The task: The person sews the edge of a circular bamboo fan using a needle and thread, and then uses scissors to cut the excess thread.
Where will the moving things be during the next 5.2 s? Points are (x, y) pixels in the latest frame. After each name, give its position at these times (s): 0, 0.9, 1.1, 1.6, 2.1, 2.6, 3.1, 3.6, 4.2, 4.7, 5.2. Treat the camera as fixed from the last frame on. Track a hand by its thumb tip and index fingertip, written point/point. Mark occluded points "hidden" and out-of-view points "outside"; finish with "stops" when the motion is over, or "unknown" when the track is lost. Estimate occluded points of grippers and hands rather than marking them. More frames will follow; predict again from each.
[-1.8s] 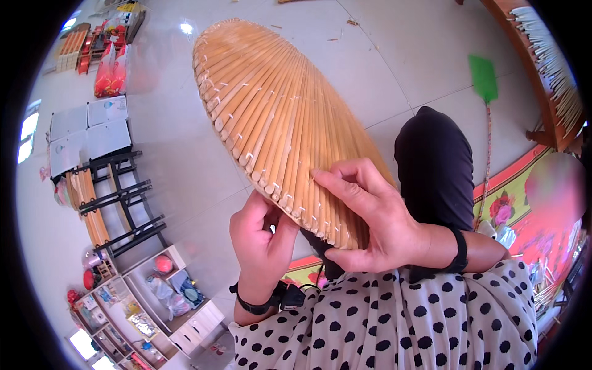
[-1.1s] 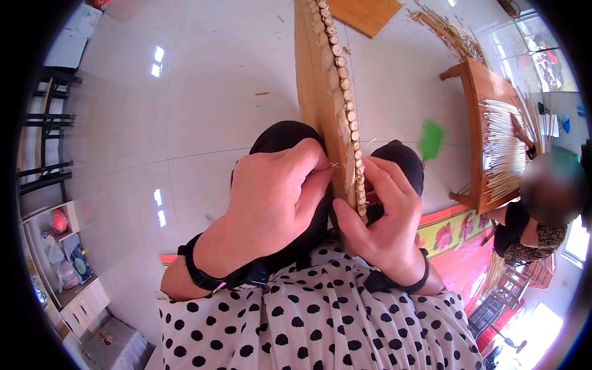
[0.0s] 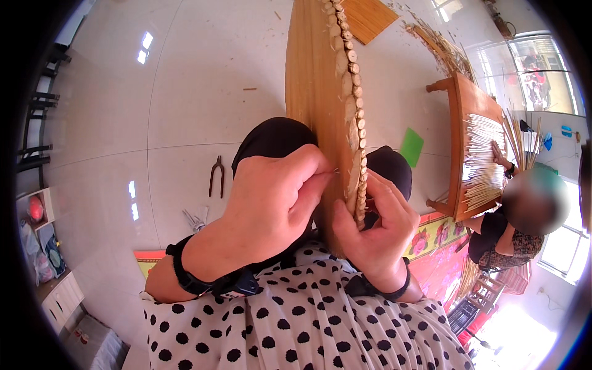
round bamboo fan: (326, 116) (356, 122) (356, 121) (358, 121) (359, 121) (360, 120) (358, 121) (313, 92) (317, 97) (323, 100) (324, 102)
sewing needle with white thread: (334, 171) (362, 166) (362, 167) (362, 166) (363, 166) (367, 166) (373, 163) (277, 178) hidden hidden hidden
left hand: (320, 176)/(322, 174) (332, 172)/(333, 172) (334, 173)/(334, 172) (335, 173)/(336, 172) (339, 173)/(341, 172) (343, 173)/(343, 172) (336, 180)/(345, 180) (266, 180)/(273, 174) (233, 191)/(251, 189) (234, 177)/(234, 173) (259, 167)/(255, 156)
right hand: (337, 201)/(358, 166) (375, 196)/(392, 165) (376, 197)/(392, 168) unknown

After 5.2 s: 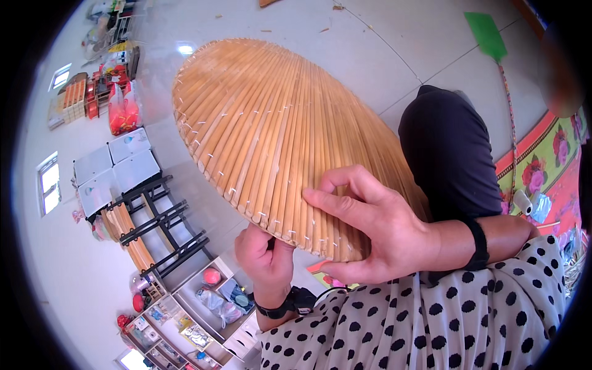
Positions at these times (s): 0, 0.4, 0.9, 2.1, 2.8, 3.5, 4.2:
left hand: (288, 220)/(283, 212) (275, 233)/(275, 237) (278, 231)/(277, 236) (280, 233)/(279, 231) (282, 229)/(278, 230) (284, 225)/(281, 227) (284, 223)/(281, 226)

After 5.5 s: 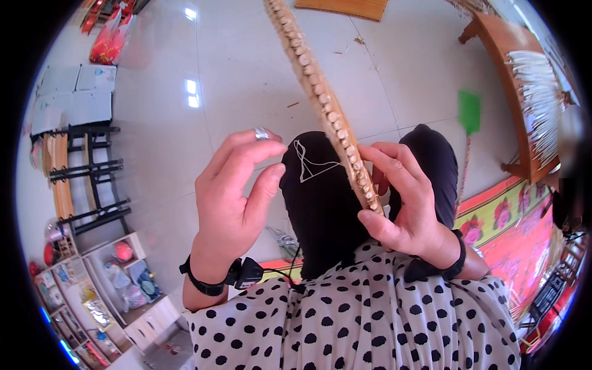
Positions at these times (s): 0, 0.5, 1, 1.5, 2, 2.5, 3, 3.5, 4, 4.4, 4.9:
round bamboo fan: (325, 106) (345, 110) (339, 98) (372, 101) (386, 106) (386, 105) (388, 107) (391, 107) (390, 103) (394, 106) (394, 106)
sewing needle with white thread: (319, 172) (352, 162) (340, 163) (326, 165) (403, 142) (388, 144) (377, 95) (368, 136) (420, 131) (391, 135) (351, 72)
left hand: (275, 165)/(280, 149) (324, 168)/(319, 162) (322, 182)/(311, 176) (300, 174)/(303, 175) (382, 162)/(383, 160) (366, 151)/(371, 148) (374, 123)/(384, 130) (357, 112)/(361, 113) (398, 134)/(401, 137) (377, 108)/(384, 108) (336, 101)/(348, 100)
right hand: (361, 215)/(366, 148) (374, 199)/(379, 140) (362, 178)/(372, 151) (407, 151)/(423, 135) (422, 159)/(434, 136) (424, 166)/(434, 140) (426, 170)/(435, 153) (434, 162)/(446, 152) (452, 158)/(457, 132) (454, 154)/(442, 110) (423, 145)/(430, 141)

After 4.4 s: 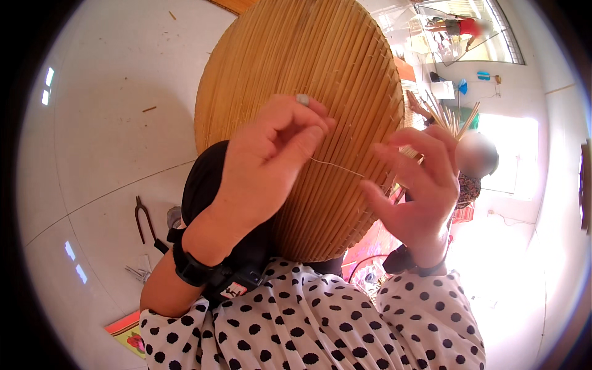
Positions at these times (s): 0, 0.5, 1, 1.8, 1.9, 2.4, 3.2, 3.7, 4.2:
sewing needle with white thread: (326, 164) (295, 86) (346, 173) (345, 181) (345, 181) (341, 179) (322, 135) (325, 180) (252, 216)
left hand: (313, 132)/(322, 134) (285, 120)/(299, 122) (320, 194)/(323, 193) (317, 197)/(329, 185) (317, 197)/(329, 185) (317, 194)/(327, 184) (323, 182)/(327, 180) (302, 194)/(311, 189) (244, 221)/(249, 210)
right hand: (379, 180)/(386, 145) (349, 172)/(361, 170) (359, 131)/(370, 132) (356, 131)/(369, 130) (355, 130)/(368, 130) (355, 126)/(368, 129) (348, 126)/(356, 129) (396, 149)/(400, 122) (318, 222)/(314, 178)

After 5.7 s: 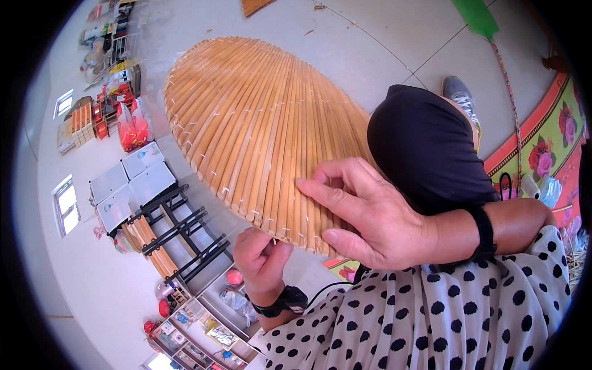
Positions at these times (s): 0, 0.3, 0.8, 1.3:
round bamboo fan: (273, 141) (272, 141) (269, 139) (322, 128)
sewing needle with white thread: (275, 241) (274, 243) (283, 239) (323, 191)
left hand: (286, 237)/(283, 221) (286, 240)/(283, 225) (292, 237)/(281, 222) (320, 210)/(315, 196)
right hand: (328, 239)/(310, 182) (328, 241)/(308, 184) (335, 237)/(316, 177) (367, 239)/(350, 129)

